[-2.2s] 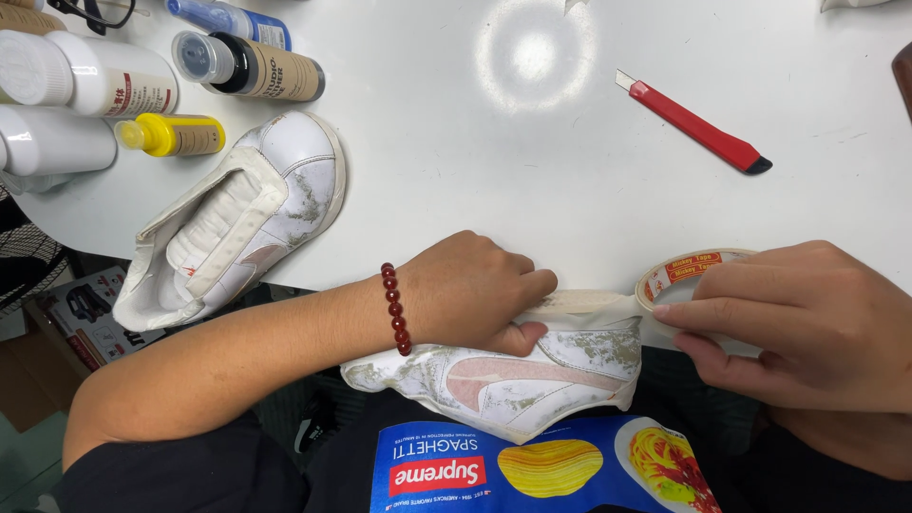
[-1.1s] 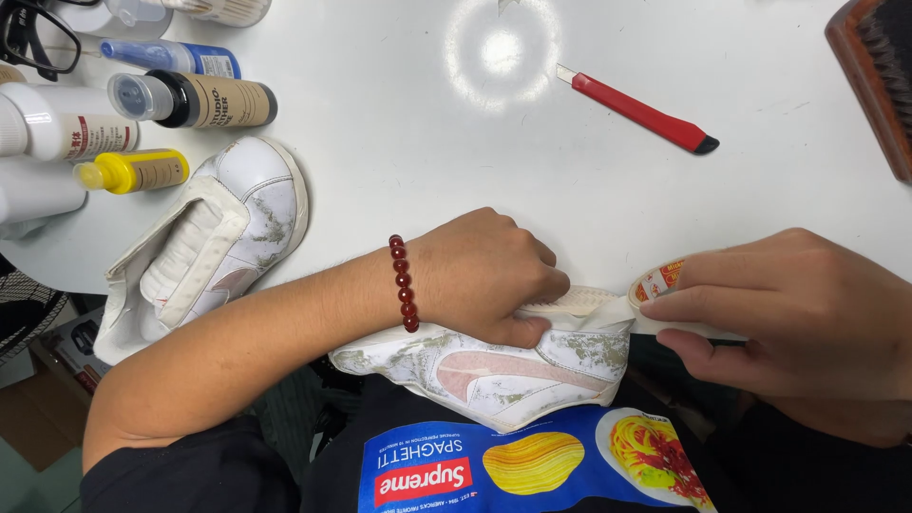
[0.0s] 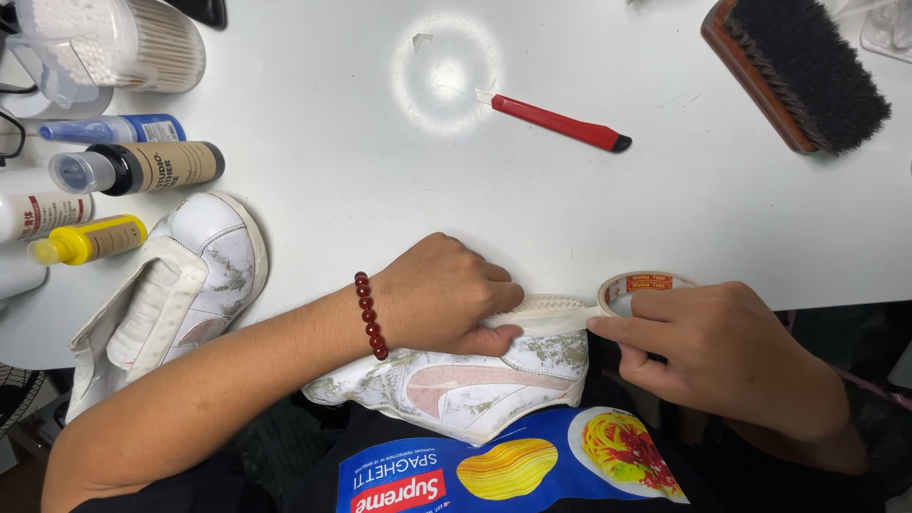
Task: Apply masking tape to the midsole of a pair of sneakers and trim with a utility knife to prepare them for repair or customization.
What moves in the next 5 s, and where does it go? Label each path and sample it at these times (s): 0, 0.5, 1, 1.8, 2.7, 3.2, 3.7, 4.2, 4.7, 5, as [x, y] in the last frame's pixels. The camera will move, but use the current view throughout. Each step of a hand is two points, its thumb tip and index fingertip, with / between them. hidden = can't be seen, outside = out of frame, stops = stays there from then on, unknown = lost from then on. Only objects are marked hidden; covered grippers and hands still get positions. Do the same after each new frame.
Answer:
white sneaker with pink swoosh: [463, 378] [472, 375] [466, 378] [462, 377] [367, 390] [359, 409] [361, 420] [365, 434] [366, 445] [366, 449]
thin masking tape roll: [648, 302] [668, 308] [670, 313] [640, 284] [421, 228] [382, 251] [380, 269] [387, 288] [383, 303] [381, 305]
red utility knife: [554, 123] [554, 123] [554, 123] [554, 123] [561, 136] [431, 324] [436, 342] [441, 359] [466, 364] [458, 371]
left hand: [514, 335]/[485, 312] [562, 333]/[610, 306] [555, 342]/[597, 317] [562, 331]/[571, 307] [387, 331]/[413, 231] [394, 373]/[384, 260] [389, 387]/[372, 276] [393, 411]/[376, 300] [392, 426]/[365, 311] [401, 425]/[360, 316]
right hand: [624, 355]/[598, 327] [633, 353]/[609, 324] [623, 361]/[611, 331] [593, 329]/[588, 310] [558, 152]/[556, 127] [465, 345]/[444, 319] [471, 362]/[440, 335] [476, 384]/[450, 351] [505, 386]/[484, 356] [496, 391]/[474, 362]

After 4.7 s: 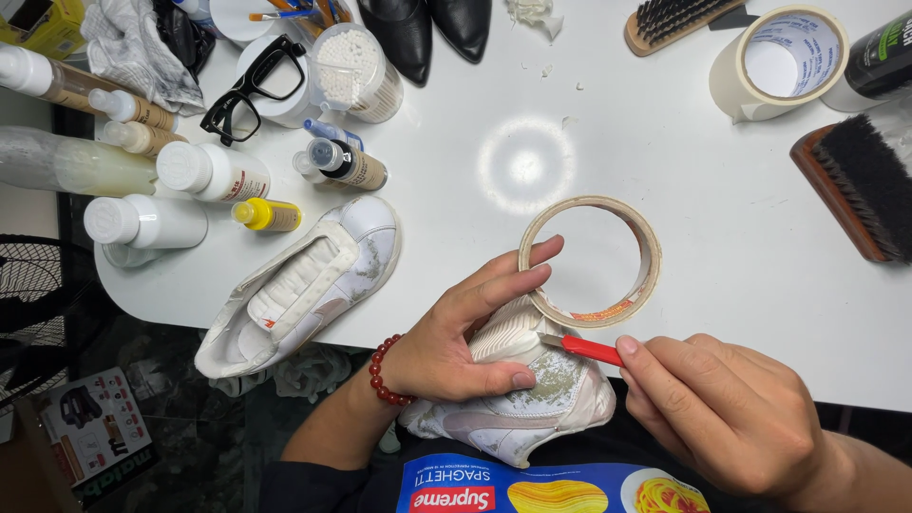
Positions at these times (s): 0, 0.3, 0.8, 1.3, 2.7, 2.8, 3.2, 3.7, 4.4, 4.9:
white sneaker with pink swoosh: [509, 392] [509, 395] [518, 391] [523, 405] [516, 393] [512, 389] [500, 365] [551, 275] [568, 311] [566, 329]
thin masking tape roll: [589, 262] [588, 262] [556, 259] [573, 261] [683, 170] [680, 168] [668, 157] [678, 156] stops
red utility knife: [598, 351] [600, 349] [629, 333] [587, 358] [677, 217] [668, 198] [658, 199] [660, 194] [687, 243] [706, 278]
left hand: [527, 386]/[546, 277] [533, 389]/[547, 277] [506, 396]/[501, 279] [522, 391]/[517, 270] [536, 339]/[539, 300] [530, 336]/[536, 284] [468, 311]/[492, 242] [485, 296]/[470, 205] [496, 330]/[474, 247] [472, 327]/[473, 293]
right hand: [631, 375]/[631, 337] [630, 373]/[631, 334] [658, 354]/[659, 322] [621, 380]/[620, 341] [686, 231]/[680, 208] [673, 213]/[670, 193] [653, 210]/[653, 185] [575, 235]/[572, 215] [590, 269]/[618, 265] [611, 284]/[651, 303]

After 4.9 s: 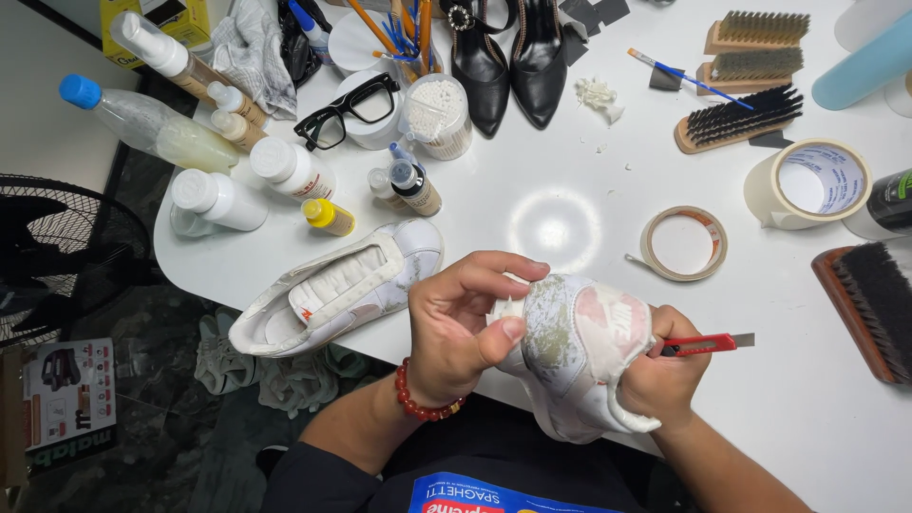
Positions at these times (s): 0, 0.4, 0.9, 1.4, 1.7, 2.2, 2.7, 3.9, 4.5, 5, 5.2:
white sneaker with pink swoosh: [581, 356] [579, 358] [567, 327] [594, 295] [615, 293] [636, 299] [636, 294] [619, 293] [623, 286] [651, 294] [641, 291]
red utility knife: [701, 343] [700, 332] [690, 313] [691, 263] [711, 251] [731, 257] [737, 260] [730, 280] [720, 302] [747, 262] [739, 261]
left hand: [516, 324]/[523, 294] [503, 280]/[521, 265] [497, 239]/[549, 209] [541, 179]/[574, 145] [584, 217]/[569, 154] [596, 311]/[561, 182] [593, 312]/[563, 203] [588, 307]/[572, 208] [583, 285]/[578, 199] [607, 311]/[588, 201] [612, 327]/[577, 199]
right hand: [617, 335]/[651, 357] [609, 328]/[643, 346] [611, 306]/[640, 330] [628, 267]/[643, 295] [646, 252]/[648, 267] [666, 264]/[664, 279] [674, 263]/[653, 265] [655, 276]/[681, 304] [648, 287]/[681, 315] [675, 257]/[664, 238] [664, 258]/[651, 244]

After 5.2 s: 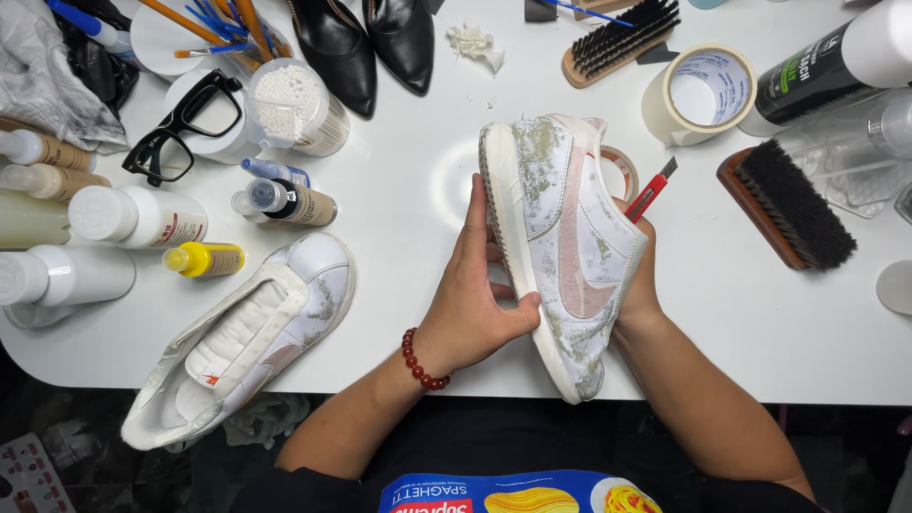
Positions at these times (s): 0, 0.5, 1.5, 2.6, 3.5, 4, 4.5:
white sneaker with pink swoosh: [561, 254] [531, 213] [471, 164] [475, 177] [471, 170] [483, 189] [457, 193]
red utility knife: [648, 194] [638, 198] [606, 301] [582, 373] [591, 369] [655, 380] [651, 401]
left hand: [542, 301]/[469, 175] [489, 247]/[485, 158] [418, 188]/[481, 162] [416, 199]/[500, 170] [414, 205]/[495, 168] [443, 244]/[493, 172] [437, 260]/[483, 178]
right hand: [576, 212]/[561, 197] [609, 187]/[579, 193] [520, 288]/[540, 255] [511, 294]/[535, 292] [496, 308]/[541, 294] [537, 325]/[616, 294] [535, 331]/[584, 312]

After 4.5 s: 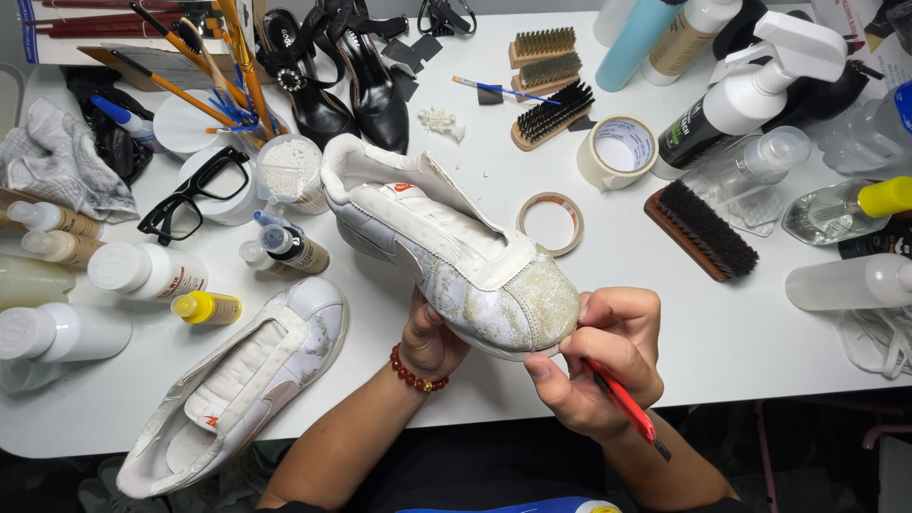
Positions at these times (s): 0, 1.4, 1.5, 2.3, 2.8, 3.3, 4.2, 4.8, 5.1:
white sneaker with pink swoosh: [450, 254] [450, 256] [450, 254] [448, 247] [434, 243] [450, 243] [478, 255] [489, 254] [497, 255]
red utility knife: [627, 406] [641, 402] [638, 403] [632, 379] [633, 305] [639, 305] [616, 377] [626, 378] [632, 385]
left hand: [434, 313]/[467, 245] [437, 322]/[461, 253] [437, 319]/[461, 250] [452, 313]/[444, 225] [456, 311]/[422, 224] [441, 300]/[437, 224] [434, 294]/[487, 262] [444, 289]/[499, 259] [454, 290]/[499, 248]
right hand: [526, 360]/[564, 338] [533, 369]/[573, 344] [534, 370]/[573, 344] [554, 340]/[580, 326] [587, 317]/[578, 251] [599, 307]/[581, 264] [534, 362]/[562, 305] [541, 360]/[581, 322] [566, 334]/[585, 311]

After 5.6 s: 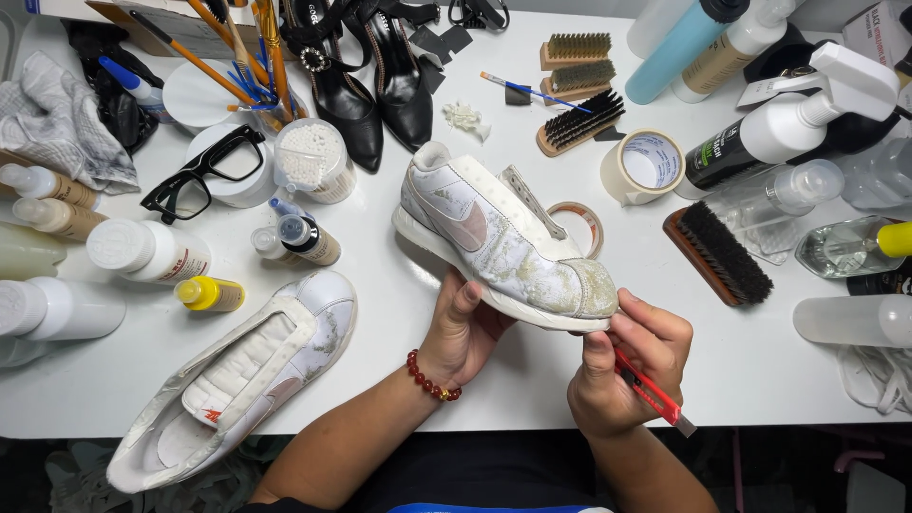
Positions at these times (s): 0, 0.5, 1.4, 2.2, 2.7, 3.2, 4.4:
white sneaker with pink swoosh: [502, 249] [472, 232] [435, 292] [526, 395] [515, 401] [487, 396] [422, 298]
red utility knife: [653, 392] [648, 320] [609, 302] [507, 261] [514, 259] [521, 268] [503, 262]
left hand: [472, 286]/[485, 231] [492, 290]/[435, 219] [442, 348]/[433, 304] [481, 433]/[465, 454] [451, 443]/[430, 405] [445, 415]/[456, 351] [417, 356]/[357, 286]
right hand: [592, 334]/[616, 318] [618, 307]/[611, 263] [579, 303]/[562, 259] [508, 277]/[455, 291] [514, 277]/[467, 260] [510, 288]/[478, 256] [533, 276]/[506, 262]

